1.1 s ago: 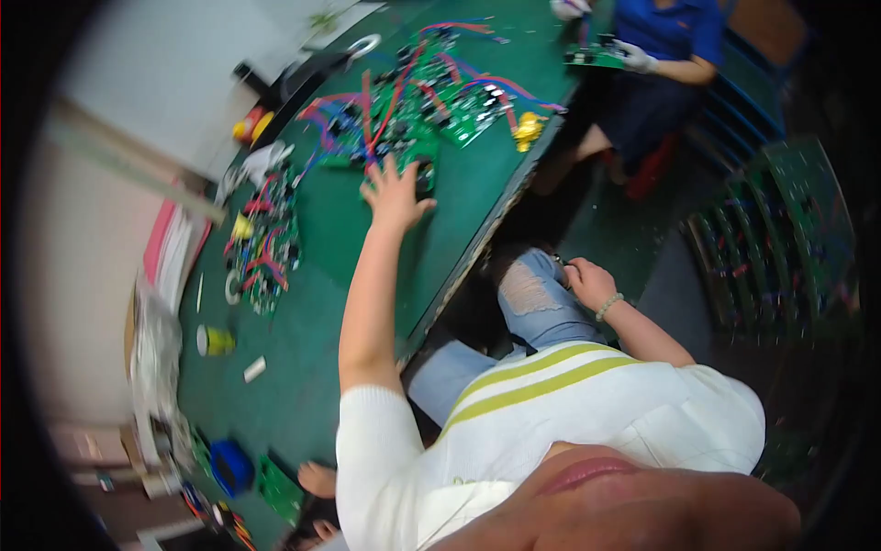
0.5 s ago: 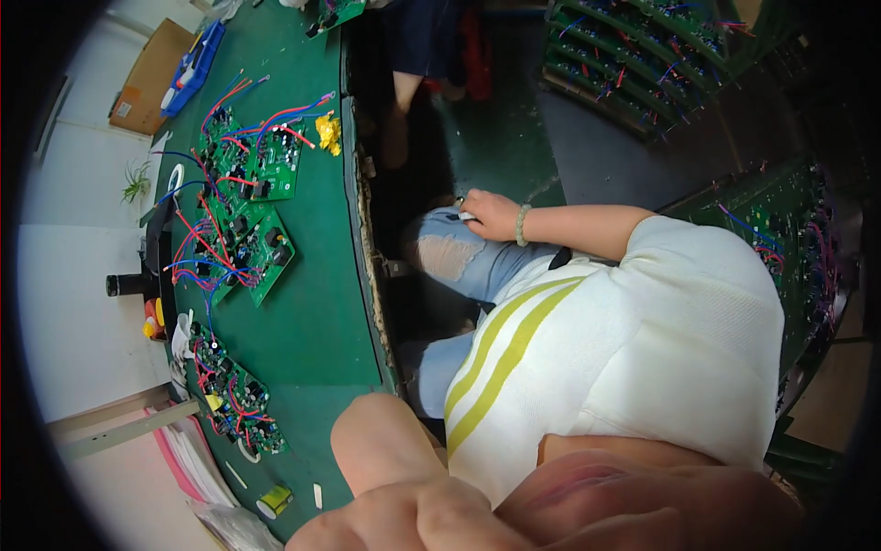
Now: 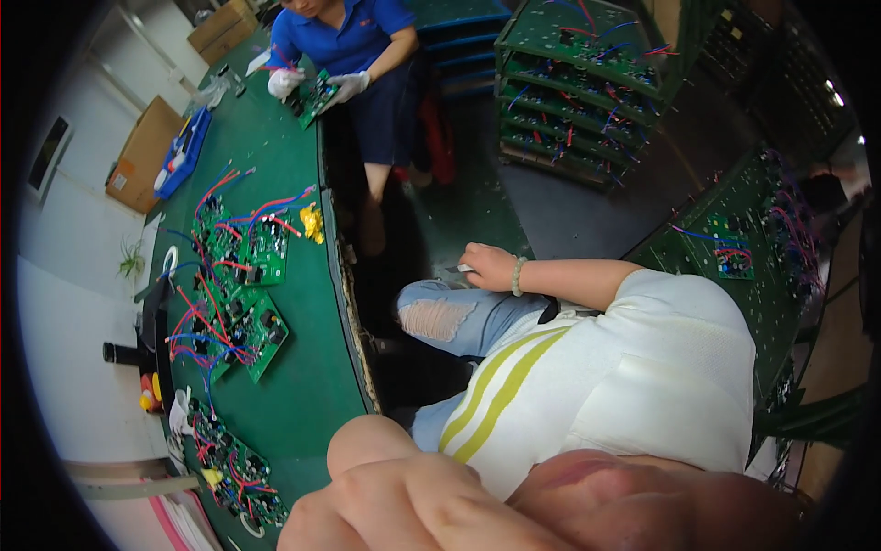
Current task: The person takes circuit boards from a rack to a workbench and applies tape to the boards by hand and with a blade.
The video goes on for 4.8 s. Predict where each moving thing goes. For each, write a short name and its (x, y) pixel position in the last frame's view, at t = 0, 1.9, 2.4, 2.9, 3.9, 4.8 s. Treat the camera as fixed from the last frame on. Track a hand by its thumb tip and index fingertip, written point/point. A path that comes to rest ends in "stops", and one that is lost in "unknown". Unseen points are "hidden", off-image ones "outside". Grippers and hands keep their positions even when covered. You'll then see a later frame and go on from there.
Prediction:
green circuit board with red and blue wires: hidden hidden hidden hidden (744, 146) (328, 433)
green circuit board with red and blue wires: hidden hidden hidden hidden (699, 113) (334, 481)
right hand: (472, 276)/(468, 270) (749, 261)/(749, 252) (779, 248)/(794, 243) (777, 241)/(790, 243) (754, 117)/(761, 116) (296, 445)/(285, 437)

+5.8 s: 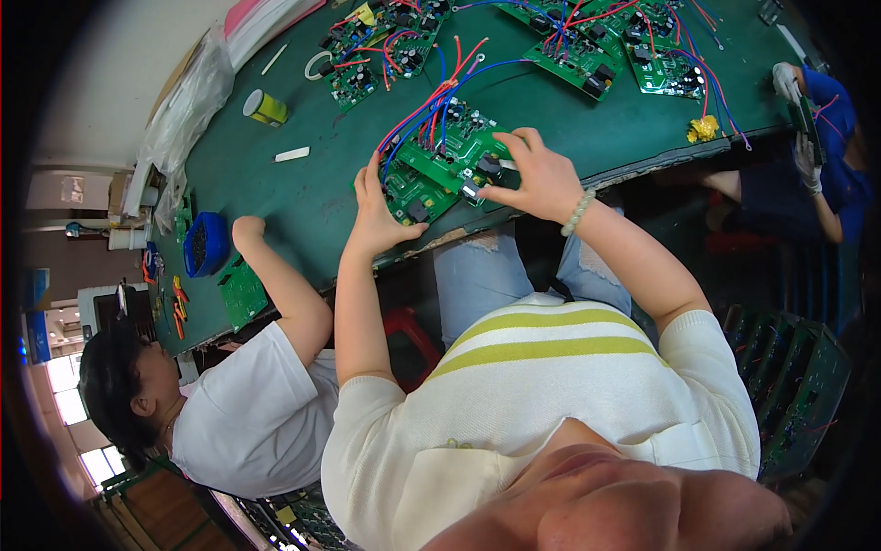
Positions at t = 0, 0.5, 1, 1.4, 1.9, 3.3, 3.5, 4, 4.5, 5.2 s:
green circuit board with red and blue wires: (463, 152) (490, 153) (509, 149) (520, 152) (525, 164) (520, 167) (520, 166) (522, 165) (527, 163) (529, 162)
green circuit board with red and blue wires: (416, 190) (409, 184) (402, 174) (412, 175) stops
small metal blade: (505, 164) (528, 158) (549, 168) (565, 175) (584, 185) (557, 193) (554, 196) (551, 197) (595, 183) (573, 183)
left hand: (424, 227)/(377, 152) (414, 232)/(368, 169) (438, 197)/(386, 177) (518, 200)/(496, 143) (540, 232)/(529, 188) (526, 226)/(537, 185) unknown
right hand: (490, 192)/(504, 141) (523, 194)/(533, 150) (540, 200)/(549, 153) (602, 164)/(603, 150) (583, 189)/(590, 165) (569, 202)/(561, 183) (565, 206)/(557, 188) (557, 208)/(552, 190) (597, 192)/(589, 174) (575, 191)/(570, 178)

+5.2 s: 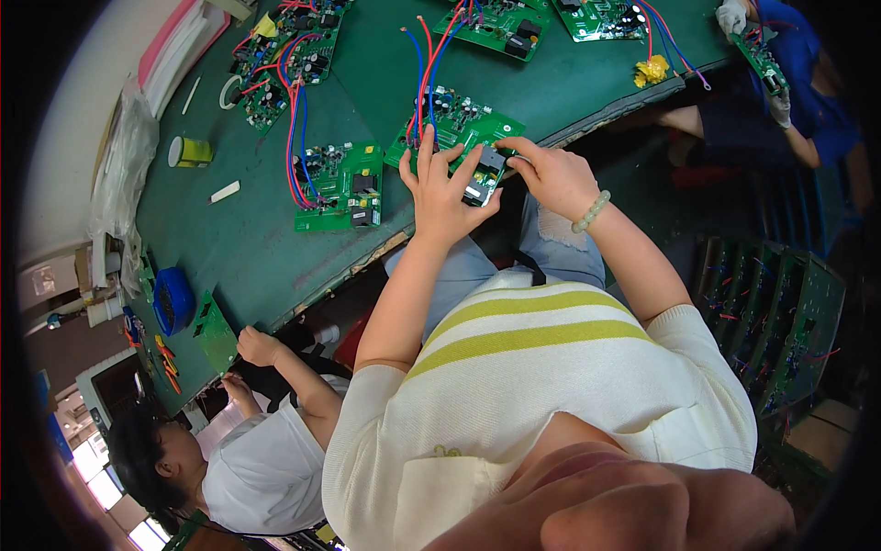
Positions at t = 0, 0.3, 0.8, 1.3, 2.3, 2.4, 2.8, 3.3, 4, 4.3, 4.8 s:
green circuit board with red and blue wires: (458, 143) (459, 141) (458, 142) (463, 142) (455, 141) (454, 140) (453, 140) (452, 141) (456, 139) (471, 142) (482, 148)
small metal blade: (512, 154) (511, 153) (654, 83) (600, 128) (511, 168) (511, 168) (511, 166) hidden hidden hidden (630, 140)
left hand: (498, 193)/(484, 150) (497, 192)/(485, 149) (493, 188)/(480, 149) (500, 190)/(430, 132) (504, 192)/(419, 141) (505, 192)/(421, 141) (505, 188)/(421, 139) (504, 189)/(420, 140) (498, 183)/(410, 137) (490, 210)/(443, 144) (470, 190)/(477, 150)
right hand: (515, 163)/(507, 150) (517, 154)/(508, 141) (652, 86)/(653, 75) (594, 134)/(596, 109) (518, 176)/(531, 180) (518, 176)/(531, 181) (517, 166)/(532, 175) (506, 166)/(533, 170) (632, 94)/(638, 126) (636, 83)/(657, 108) (618, 138)/(620, 161)

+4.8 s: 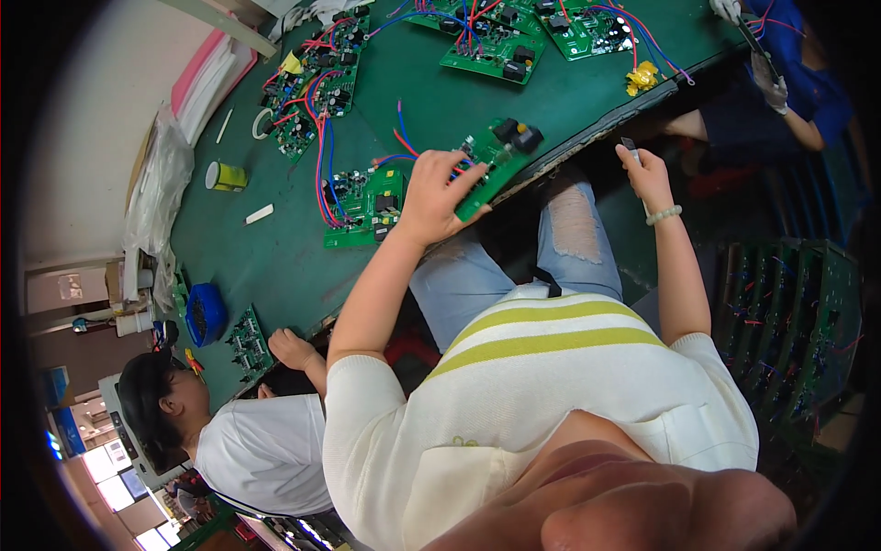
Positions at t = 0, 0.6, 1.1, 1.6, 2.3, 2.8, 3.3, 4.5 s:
green circuit board with red and blue wires: (489, 165) (475, 174) (468, 172) stops
small metal blade: (632, 149) (544, 174) (539, 187) (538, 178) (519, 170) (521, 162) (505, 139) (498, 145)
left hand: (481, 206)/(485, 168) (426, 149)/(442, 164) (410, 154)/(426, 166) (411, 159)/(424, 158) (417, 157)/(429, 158) (420, 155)/(430, 156) (424, 155)/(435, 158) (426, 157)/(438, 162)
right hand: (620, 148)/(626, 171) (551, 180)/(542, 162) (544, 194)/(536, 166) (542, 190)/(533, 170) (527, 179)/(513, 159) (530, 169)/(516, 153) (514, 148)/(500, 130) (508, 150)/(495, 135)

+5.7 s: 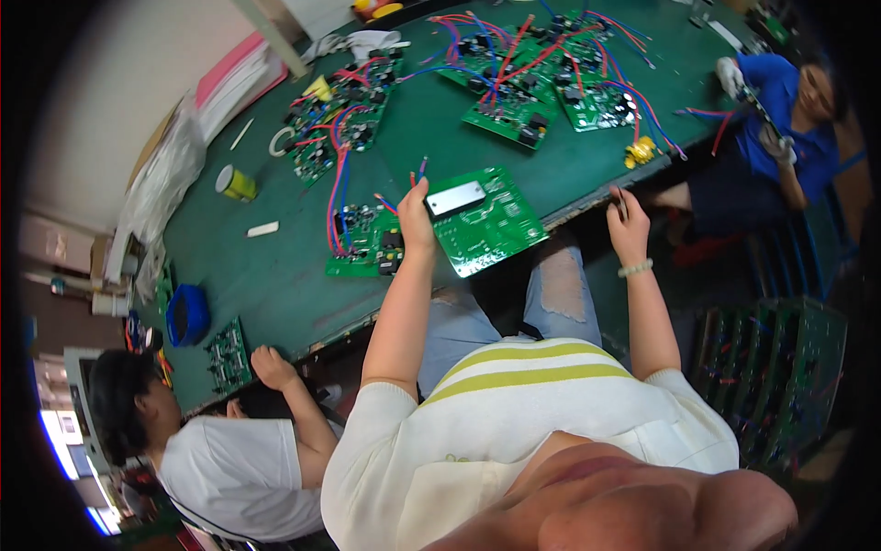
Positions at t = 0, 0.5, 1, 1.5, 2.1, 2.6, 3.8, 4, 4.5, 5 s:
green circuit board with red and blue wires: (482, 220) (494, 159) (684, 110) (650, 74) (579, 78) (579, 78) hidden hidden hidden hidden
green circuit board with red and blue wires: (365, 241) (365, 241) (365, 241) (365, 241) (365, 241) (386, 249) (479, 234) stops
small metal blade: (621, 205) (540, 258) (727, 177) hidden hidden hidden (540, 224) (530, 227) (519, 222) (522, 227)
left hand: (418, 179)/(440, 183) (419, 180)/(485, 169) (513, 251)/(513, 231) (467, 236)/(453, 217) (463, 234)/(451, 213) (363, 242)/(348, 218) (472, 222)/(439, 191) (479, 240)/(441, 191) stops
right hand: (613, 208)/(613, 192) (522, 261)/(515, 243) (724, 145)/(709, 131) (648, 61)/(651, 69) (630, 72)/(631, 56) (543, 226)/(535, 209) (541, 234)/(546, 210) (534, 228)/(537, 206) (526, 228)/(520, 211) (528, 229)/(518, 216)

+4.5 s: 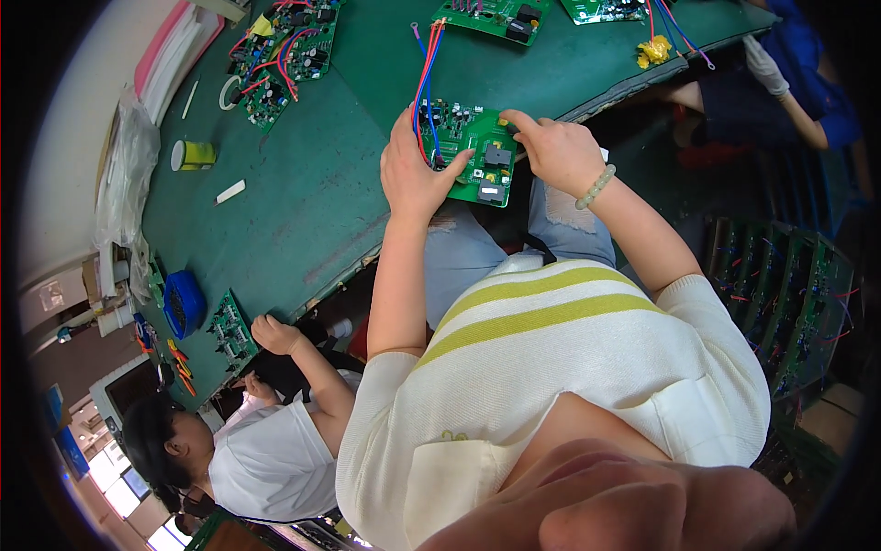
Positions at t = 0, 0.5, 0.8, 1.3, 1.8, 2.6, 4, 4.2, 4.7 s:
green circuit board with red and blue wires: (468, 153) (470, 152) (473, 154) (471, 151) (462, 136) stops
small metal blade: (515, 131) (521, 139) (513, 152) (506, 147) (514, 146) (529, 143) hidden hidden hidden
left hand: (469, 154)/(415, 108) (469, 158)/(413, 112) (471, 158)/(415, 112) (471, 157)/(416, 109) (465, 145)/(399, 121) (481, 175)/(421, 114) (484, 177)/(434, 131) (482, 174)/(429, 127) (479, 192)/(424, 132)
right hand: (524, 138)/(516, 119) (529, 141)/(515, 127) (526, 159)/(513, 148) (519, 150)/(504, 140) (650, 67)/(649, 55) (534, 143)/(532, 123) (511, 141)/(542, 140) (548, 99)/(573, 125) (643, 66)/(666, 88)

